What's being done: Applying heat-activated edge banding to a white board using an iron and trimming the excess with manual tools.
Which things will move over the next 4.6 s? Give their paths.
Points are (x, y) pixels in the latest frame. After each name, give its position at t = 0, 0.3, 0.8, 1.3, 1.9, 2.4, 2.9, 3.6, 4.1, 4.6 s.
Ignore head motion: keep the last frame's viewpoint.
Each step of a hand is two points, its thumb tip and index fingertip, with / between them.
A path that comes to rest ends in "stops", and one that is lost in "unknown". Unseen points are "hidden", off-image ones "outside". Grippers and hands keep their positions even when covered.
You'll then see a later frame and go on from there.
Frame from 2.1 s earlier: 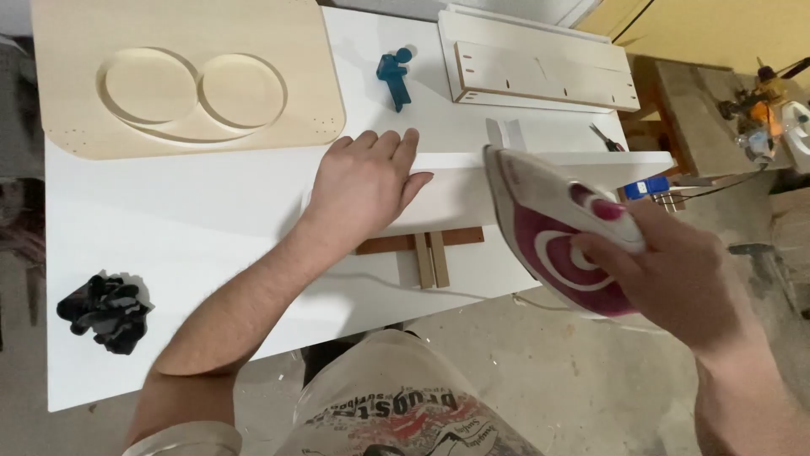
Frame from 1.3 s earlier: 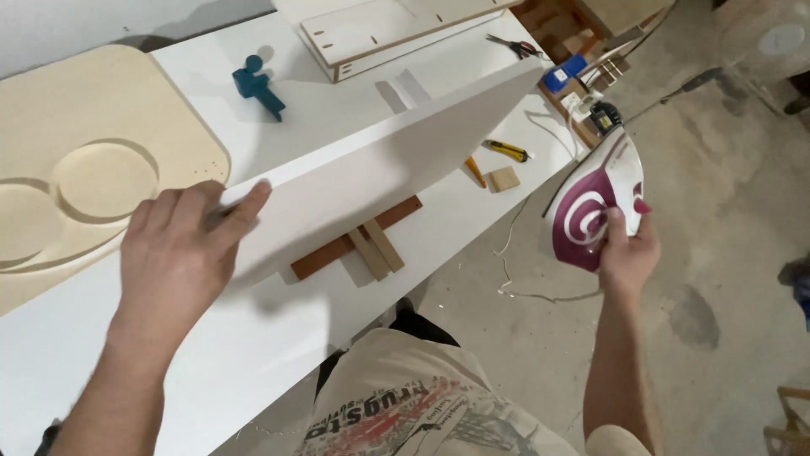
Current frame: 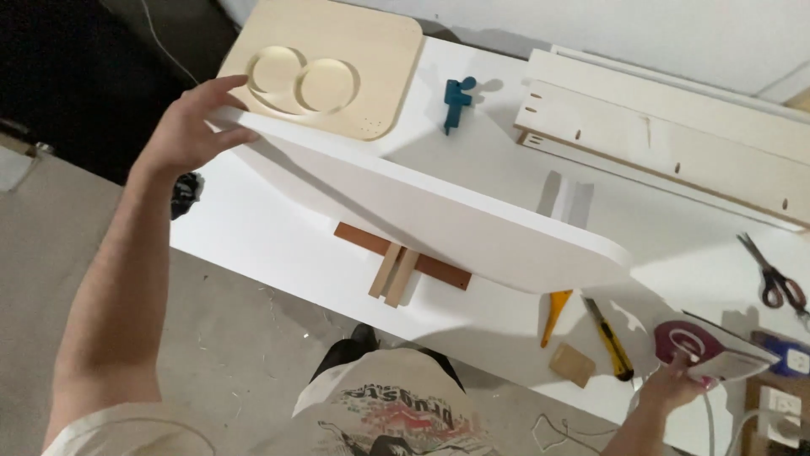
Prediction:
white board with rounded corners: (411, 213) (397, 208) (341, 196) (334, 189) (335, 189) (369, 194) (376, 201) (354, 220) (346, 199) (394, 245)
left hand: (252, 138)/(244, 79) (259, 134)/(249, 78) (269, 134)/(252, 76) (259, 132)/(250, 77) (257, 132)/(248, 79) (260, 135)/(246, 78) (203, 121)/(222, 110) (132, 149)/(189, 168) (91, 90)/(135, 53) (298, 185)/(283, 172)
right hand: (714, 371)/(714, 351) (699, 392)/(684, 395) (291, 157)/(267, 132) (284, 161)/(253, 127) (284, 165)/(252, 126) (643, 309)/(657, 290) (627, 286)/(587, 266) (587, 293)/(558, 277) (569, 254)/(583, 252) (523, 270)/(536, 275)

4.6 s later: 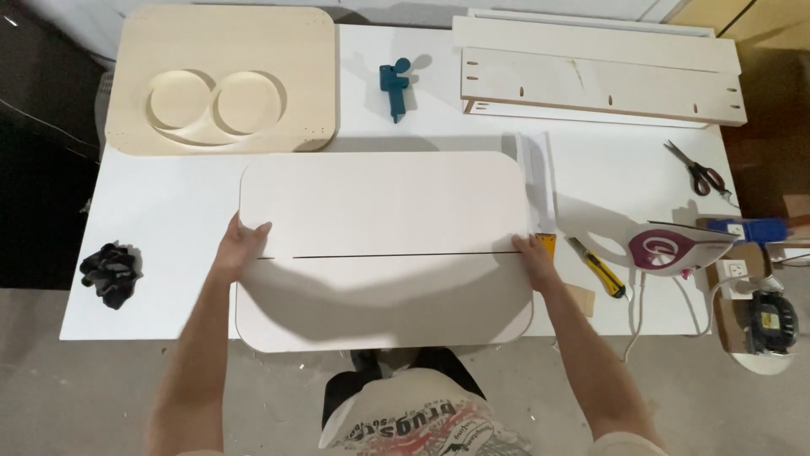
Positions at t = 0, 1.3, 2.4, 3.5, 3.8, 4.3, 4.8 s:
orange scraper: (545, 246) (545, 246) (527, 264) (526, 258) (525, 257) (526, 254) (531, 253)
left hand: (266, 225)/(239, 215) (330, 236)/(330, 236) (433, 226)/(409, 198) stops
right hand: (514, 235)/(522, 235) (581, 284)/(580, 284) (532, 269)/(538, 263) (529, 263)/(535, 256) (530, 263)/(535, 255) (531, 261)/(535, 253) (539, 261)/(541, 250)

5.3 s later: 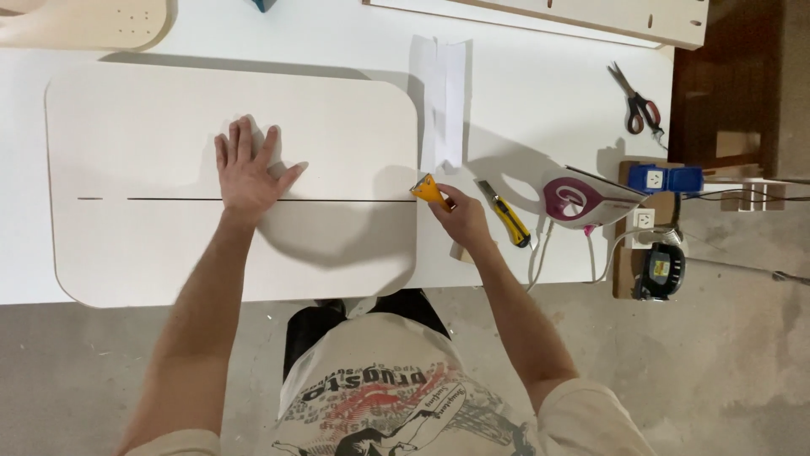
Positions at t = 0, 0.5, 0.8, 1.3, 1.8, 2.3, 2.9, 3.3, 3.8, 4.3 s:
orange scraper: (429, 191) (423, 183) (430, 185) (432, 175) (431, 167) (430, 158) (433, 144) (430, 137) (431, 127) (434, 121)
right hand: (432, 205)/(439, 188) (425, 197)/(429, 179) (434, 200)/(439, 181) (438, 189)/(440, 171) (437, 183)/(439, 165) (437, 172)/(440, 154) (437, 157)/(439, 140) (435, 148)/(438, 130) (433, 138)/(435, 119) (442, 130)/(440, 112)

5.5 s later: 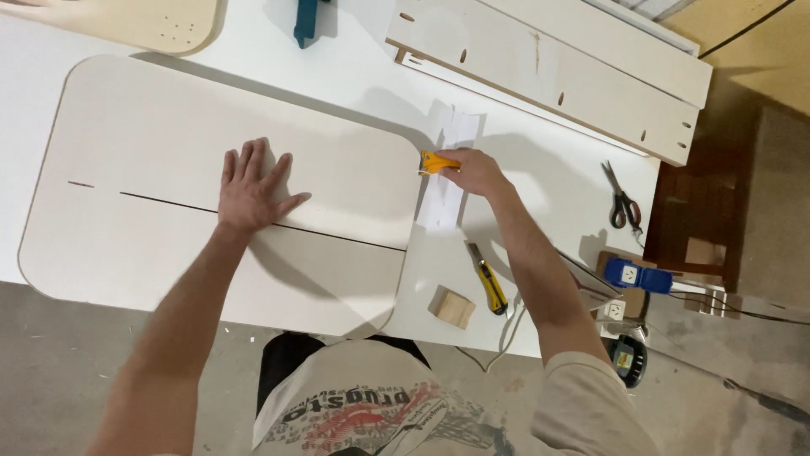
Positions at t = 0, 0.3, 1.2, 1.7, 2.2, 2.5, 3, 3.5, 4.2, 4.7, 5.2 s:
orange scraper: (435, 162) (436, 160) (435, 151) (429, 150) (423, 147) (425, 141) (418, 133) (411, 133) (400, 127) (393, 118) (388, 118)
right hand: (442, 168)/(437, 153) (441, 168)/(437, 152) (444, 155)/(438, 142) (434, 156)/(428, 140) (428, 153)/(420, 137) (432, 145)/(425, 129) (427, 135)/(414, 125) (419, 133)/(406, 126) (409, 128)/(395, 119) (401, 121)/(389, 111) (399, 119)/(386, 109)

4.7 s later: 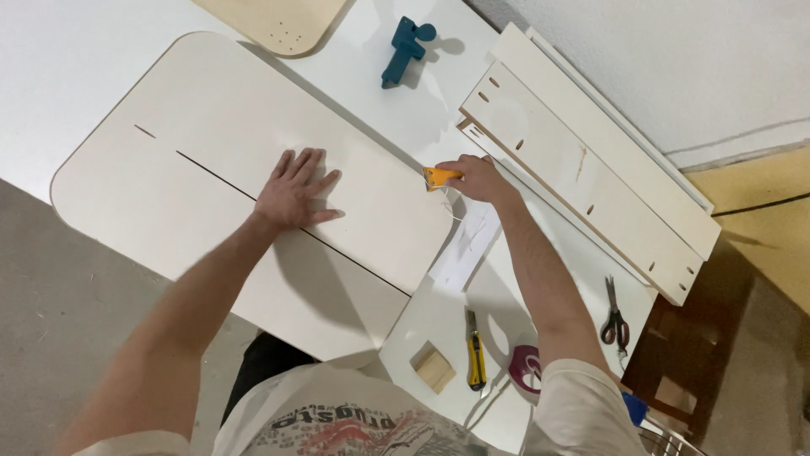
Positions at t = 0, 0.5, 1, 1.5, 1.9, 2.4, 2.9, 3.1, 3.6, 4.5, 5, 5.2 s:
orange scraper: (439, 176) (435, 174) (432, 171) (420, 166) (416, 161) (406, 156) (396, 146) (395, 146) (380, 138) (367, 143) (364, 117) (359, 120)
right hand: (446, 181)/(438, 168) (444, 178)/(435, 166) (441, 176)/(433, 163) (429, 172)/(419, 159) (424, 165)/(416, 153) (414, 162)/(405, 149) (405, 151)/(396, 138) (402, 150)/(393, 138) (387, 141)/(378, 130) (376, 143)/(366, 132) (370, 121)/(363, 109) (366, 122)/(358, 111)

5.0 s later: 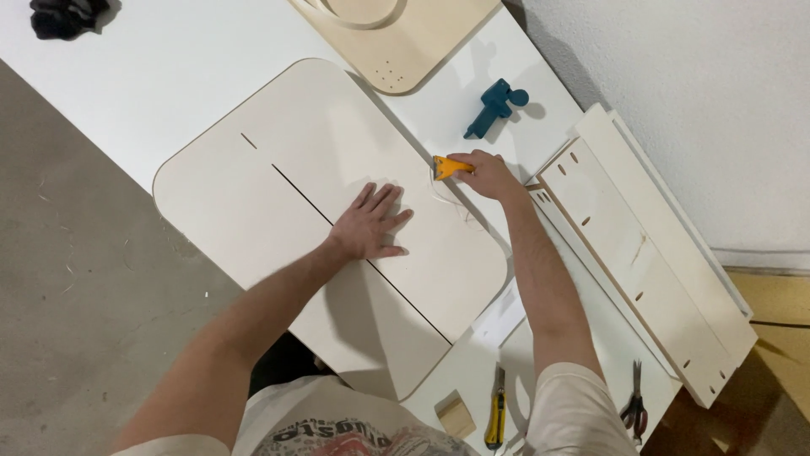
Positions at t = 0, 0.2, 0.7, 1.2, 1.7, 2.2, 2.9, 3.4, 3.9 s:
orange scraper: (449, 166) (443, 168) (438, 156) (432, 152) (416, 149) (438, 153) (420, 136) (419, 134) (416, 131)
left hand: (404, 255)/(411, 213) (405, 254)/(411, 213) (404, 254)/(411, 212) (405, 254)/(412, 213) (405, 253)/(412, 212) (398, 218)/(394, 185) (403, 176)/(396, 177) (418, 193)/(398, 178) (421, 197)/(404, 181)
right hand: (455, 172)/(449, 158) (451, 172)/(444, 159) (443, 161)/(437, 148) (438, 158)/(432, 145) (422, 154)/(414, 140) (444, 157)/(437, 145) (426, 138)/(419, 127) stops

